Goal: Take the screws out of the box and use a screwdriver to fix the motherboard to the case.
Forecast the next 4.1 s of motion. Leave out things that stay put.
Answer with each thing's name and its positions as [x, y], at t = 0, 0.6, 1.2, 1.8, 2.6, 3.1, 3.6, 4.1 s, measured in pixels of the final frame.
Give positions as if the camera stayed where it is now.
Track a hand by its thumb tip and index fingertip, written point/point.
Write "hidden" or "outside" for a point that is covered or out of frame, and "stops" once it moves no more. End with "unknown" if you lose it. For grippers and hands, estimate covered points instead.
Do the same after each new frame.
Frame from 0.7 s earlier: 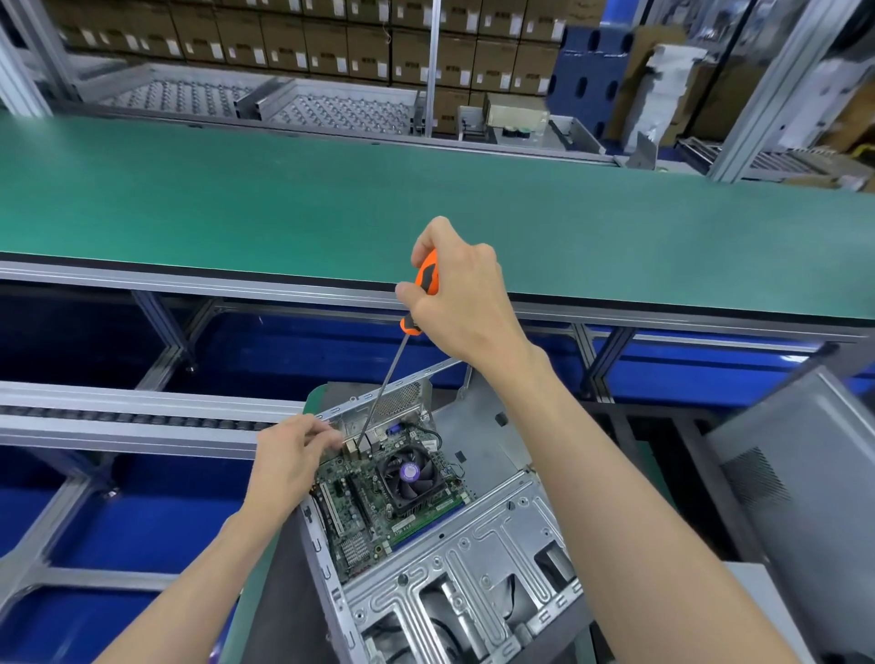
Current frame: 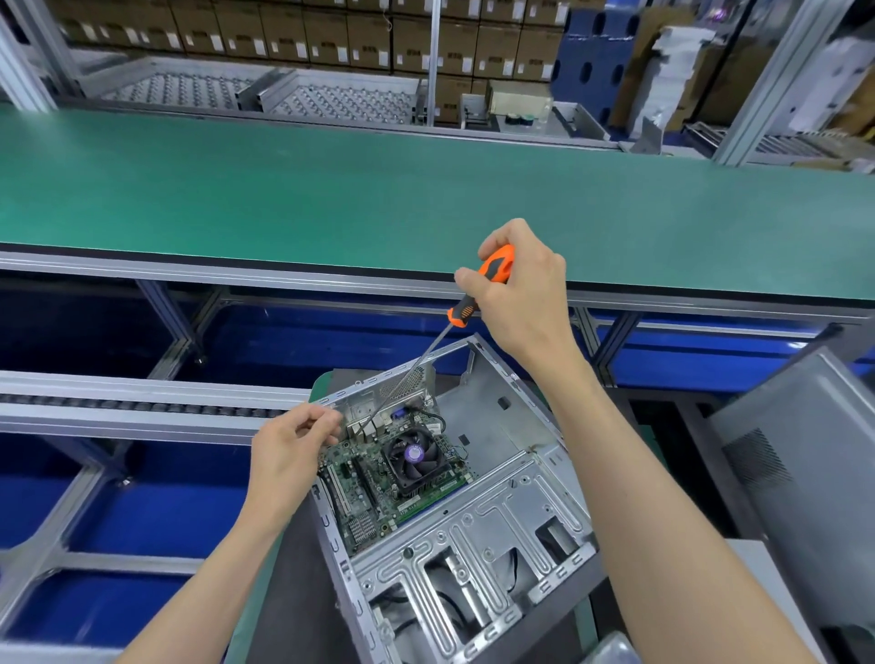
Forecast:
orange and black long screwdriver: [455, 319] [491, 363] [476, 292] [440, 310] [435, 312] [642, 469] [605, 448] [528, 366]
open metal computer case with motherboard: [444, 496] [444, 496] [444, 496] [444, 496] [444, 496] [451, 494] [444, 489] [418, 484]
left hand: [333, 412]/[342, 418] [332, 486]/[342, 486] [370, 453]/[366, 468] [366, 431]/[365, 439] [378, 417]/[387, 414] [414, 369]/[387, 378] [384, 370]/[367, 381] [313, 408]/[299, 421]
right hand: [461, 265]/[483, 256] [515, 316]/[537, 315] [475, 219]/[495, 201] [419, 248]/[438, 227] [416, 317]/[421, 292] [543, 405]/[562, 411] [541, 417]/[543, 414] [479, 367]/[471, 362]

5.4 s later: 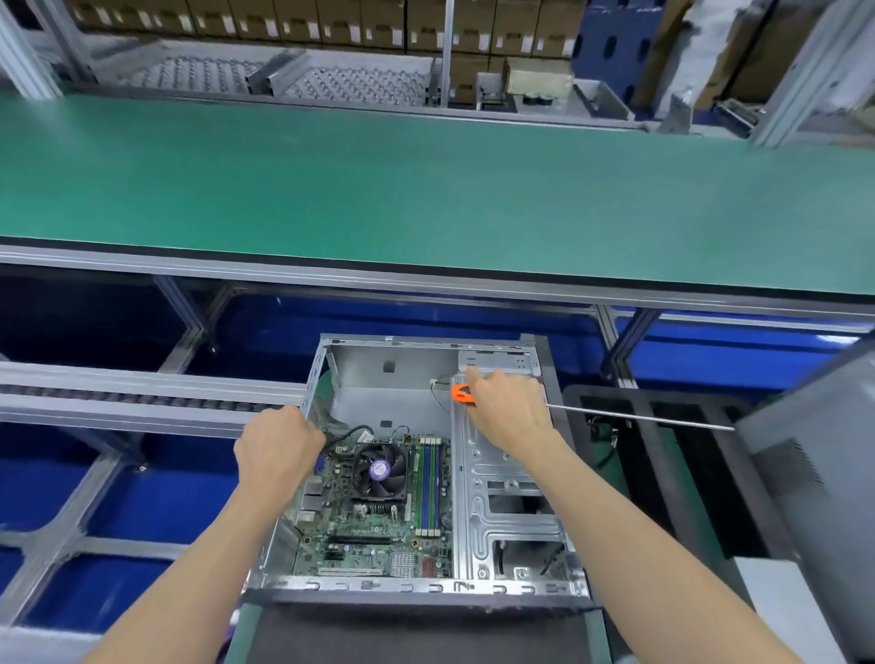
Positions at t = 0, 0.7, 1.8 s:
orange and black long screwdriver: [554, 407] [494, 508] outside
open metal computer case with motherboard: [421, 472] [431, 447] [431, 447]
left hand: [297, 434]/[292, 444] [399, 528]/[389, 516] outside/[342, 619]
right hand: [472, 392]/[477, 376] [425, 496]/[410, 472] outside

